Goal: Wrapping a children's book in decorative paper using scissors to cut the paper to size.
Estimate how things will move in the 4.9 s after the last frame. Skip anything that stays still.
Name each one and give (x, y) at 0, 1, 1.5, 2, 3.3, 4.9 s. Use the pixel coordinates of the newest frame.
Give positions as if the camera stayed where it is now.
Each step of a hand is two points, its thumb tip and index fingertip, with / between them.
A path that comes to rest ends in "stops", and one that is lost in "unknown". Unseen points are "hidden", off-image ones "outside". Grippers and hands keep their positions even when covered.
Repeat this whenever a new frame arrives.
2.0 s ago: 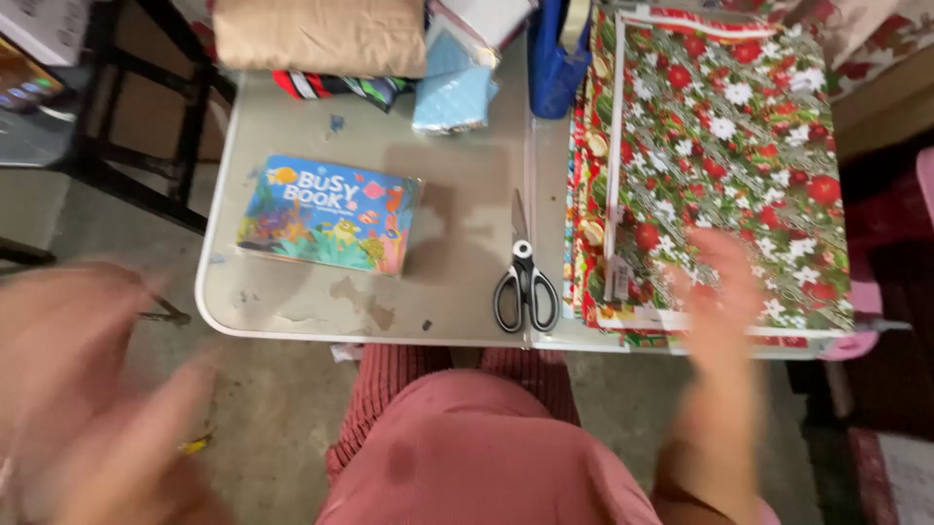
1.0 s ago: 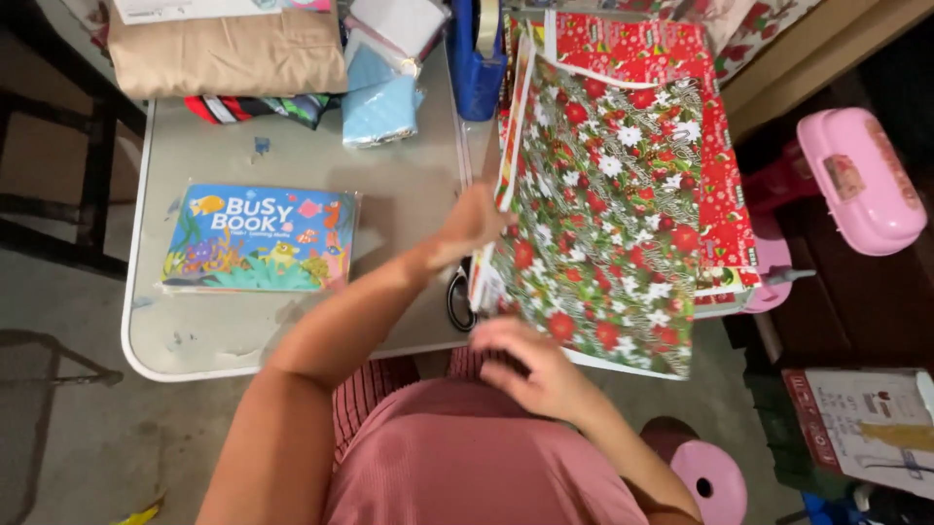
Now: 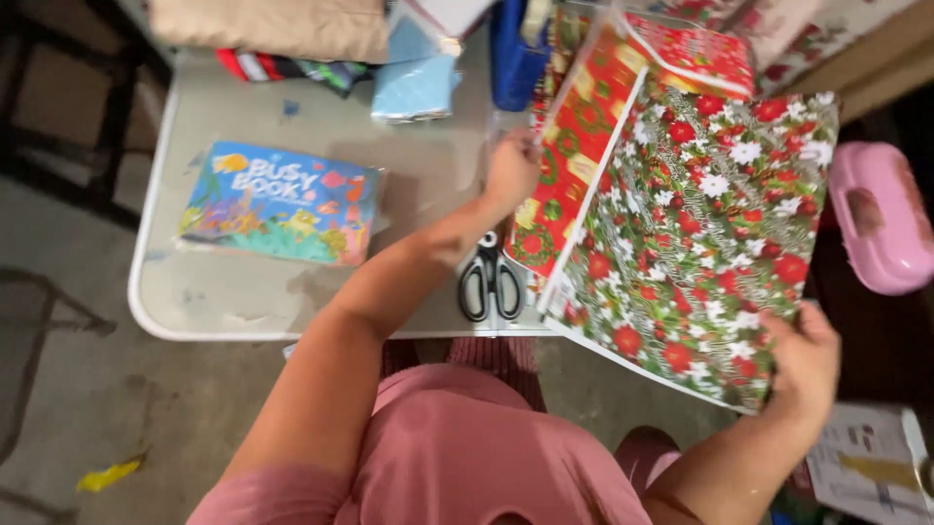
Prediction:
green floral Christmas wrapping paper: (698, 241) (712, 205) (796, 204) (796, 204) (704, 213) (661, 212)
red wreath-print wrapping paper: (576, 153) (591, 143) (718, 160) (686, 171) (635, 104) (546, 134)
red small-print wrapping paper: (700, 51) (700, 51) (700, 51) (711, 104) (720, 44) (638, 49)
yellow Merry Christmas wrapping paper: hidden hidden hidden (625, 116) (342, 115) hidden
left hand: (533, 149)/(542, 147) (586, 213)/(598, 209) (619, 229)/(598, 167) (664, 214)/(668, 177) (182, 11)/outside unknown
right hand: (763, 314)/(773, 298) (565, 258)/(602, 207) (722, 239)/(739, 228) (658, 230)/(668, 219) (586, 229)/(580, 229) (418, 212)/(421, 180)

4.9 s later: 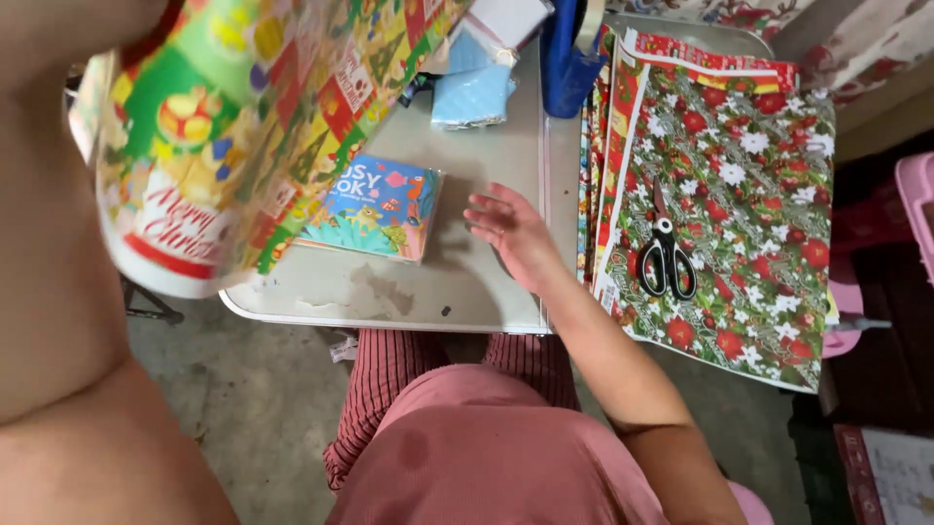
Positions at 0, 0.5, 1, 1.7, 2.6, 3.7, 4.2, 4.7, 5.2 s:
yellow Merry Christmas wrapping paper: hidden hidden (580, 77) (413, 225) (399, 270) (469, 213) (471, 203) (472, 206) (521, 280)
blue children's Busy Book: (358, 204) (344, 197) (344, 115) stops
right hand: (488, 214)/(490, 185) (375, 267)/(349, 197) (499, 218)/(510, 149) (631, 207)/(639, 192) (551, 235)/(554, 218) (638, 262)/(652, 240) (660, 284)/(659, 252) (653, 243)/(671, 225) (734, 213)/(746, 199)

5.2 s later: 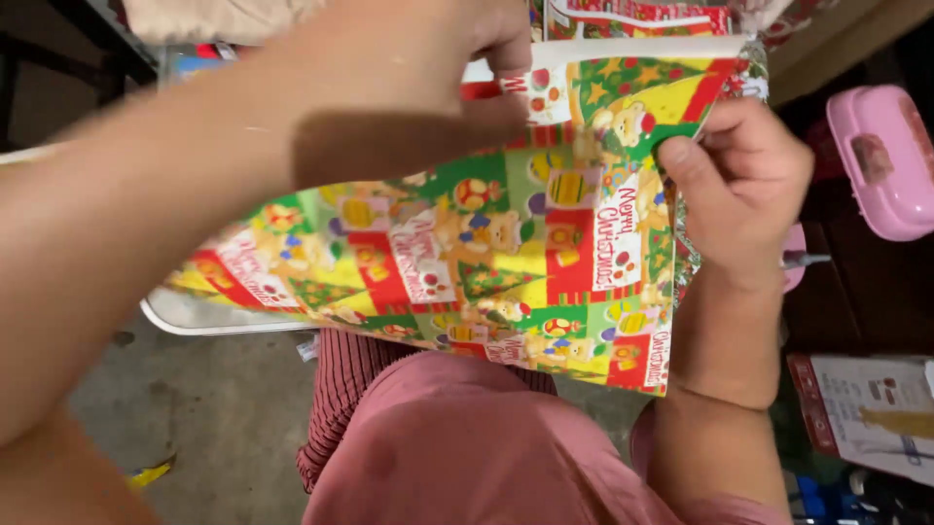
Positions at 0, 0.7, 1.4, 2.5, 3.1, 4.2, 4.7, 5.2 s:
yellow Merry Christmas wrapping paper: (452, 241) (435, 187) (425, 234) (427, 254) (430, 249) (436, 247) (474, 261) (512, 225)
left hand: (515, 126)/(496, 104) (541, 97)/(536, 107) (510, 115)/(506, 128) (532, 148)/(531, 144) (529, 143)/(530, 141) (486, 139)/(489, 136) (372, 173)/(380, 165) (394, 138)/(397, 138)
right hand: (670, 143)/(681, 127) (590, 248)/(594, 226) (607, 292)/(608, 275) (579, 137)/(580, 125) (584, 135)/(583, 119) (591, 136)/(587, 130) (609, 141)/(602, 138) (655, 106)/(649, 108)

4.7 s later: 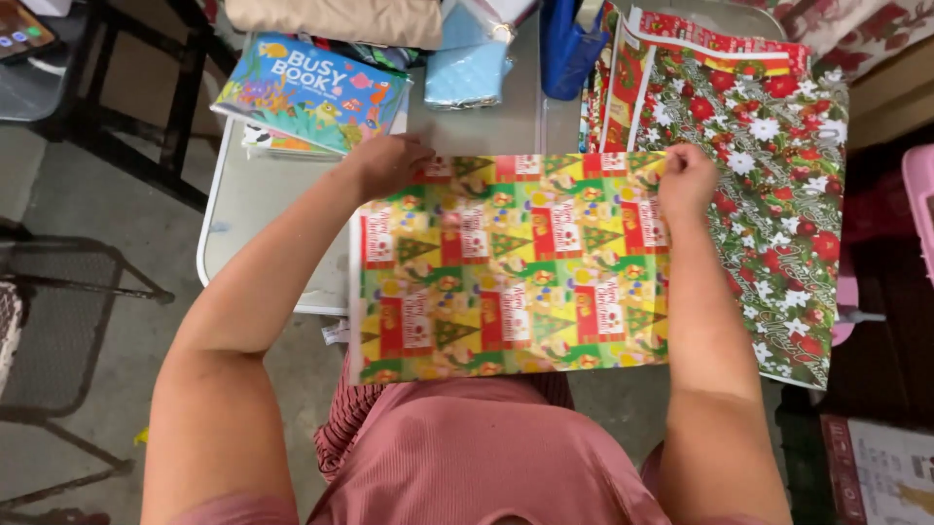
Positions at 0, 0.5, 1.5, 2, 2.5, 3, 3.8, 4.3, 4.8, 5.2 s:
yellow Merry Christmas wrapping paper: (511, 265) (552, 235) (560, 220) (559, 217) (563, 214) (567, 219) (572, 213) stops
left hand: (425, 165)/(433, 159) (449, 134)/(452, 134) (479, 135)/(475, 121) (552, 213)/(556, 143) (552, 198)/(554, 143) (603, 154)/(583, 123) (569, 121)/(565, 120) (545, 293)/(552, 203) (547, 317)/(554, 215) (439, 315)/(437, 221)
right hand: (666, 162)/(659, 158) (716, 133)/(710, 134) (543, 156)/(531, 141) (553, 254)/(547, 180) (556, 318)/(552, 222) (557, 321)/(553, 225) (554, 313)/(552, 220) (552, 319)/(550, 223) (547, 319)/(546, 222) (548, 323)/(546, 214)

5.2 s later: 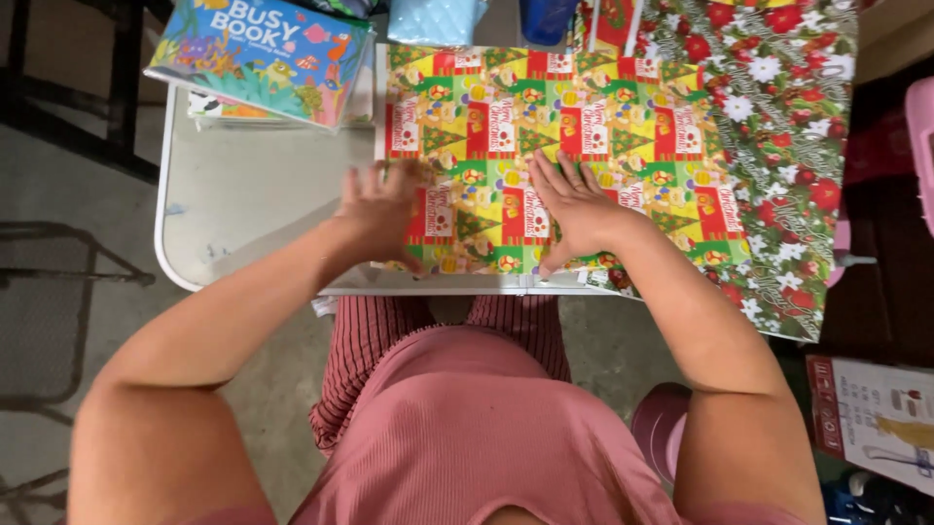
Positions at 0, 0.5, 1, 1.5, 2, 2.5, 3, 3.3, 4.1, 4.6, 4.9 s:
yellow Merry Christmas wrapping paper: (555, 160) (556, 163) (559, 172) (558, 170) (560, 168) (453, 150) (438, 156) (434, 153) (432, 154) (431, 153) (442, 153)
left hand: (424, 281)/(416, 180) (438, 193)/(396, 119) (460, 91)/(410, 16) (421, 82)/(388, 30) (417, 131)/(402, 110) (294, 100)/outside (423, 266)/(409, 243) (419, 270)/(404, 249) (416, 270)/(405, 250) (416, 289)/(411, 257) (445, 223)/(439, 173)
right hand: (538, 283)/(531, 166) (540, 282)/(535, 166) (545, 282)/(535, 164) (544, 278)/(535, 164) (539, 280)/(538, 169) (438, 280)/(438, 165) (432, 282)/(425, 169) (479, 282)/(475, 168) (581, 284)/(603, 169) (576, 266)/(608, 175) (604, 205)/(642, 141)

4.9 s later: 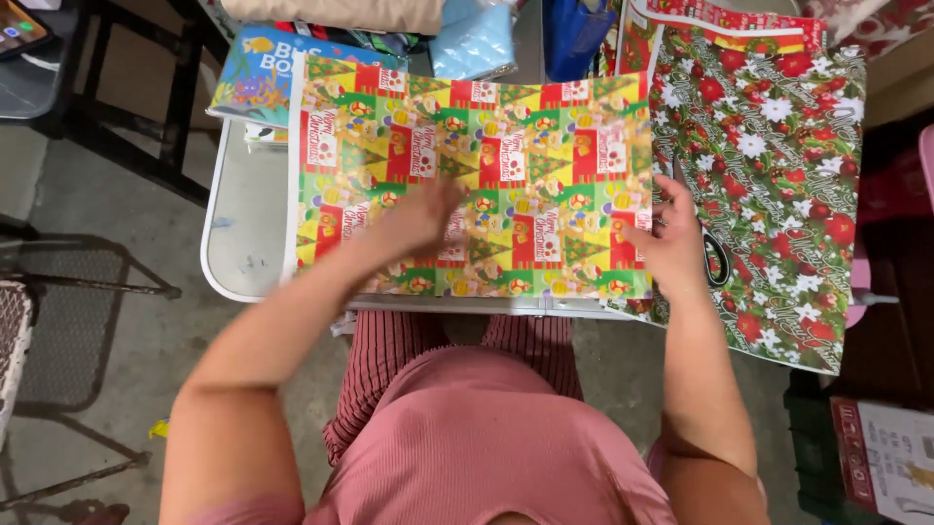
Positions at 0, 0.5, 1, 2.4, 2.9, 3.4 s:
yellow Merry Christmas wrapping paper: (470, 182) (518, 207) (514, 217) (500, 239) (532, 163) outside
left hand: (469, 249)/(466, 201) (527, 113)/(546, 81) (520, 116)/(535, 93) (493, 142)/(492, 131) (492, 47)/(473, 56) (703, 74)/(702, 78)
right hand: (624, 236)/(662, 177) (683, 242)/(726, 185) (681, 235)/(720, 179) (651, 233)/(664, 189) (719, 227)/(749, 204) (699, 259)/(707, 241)

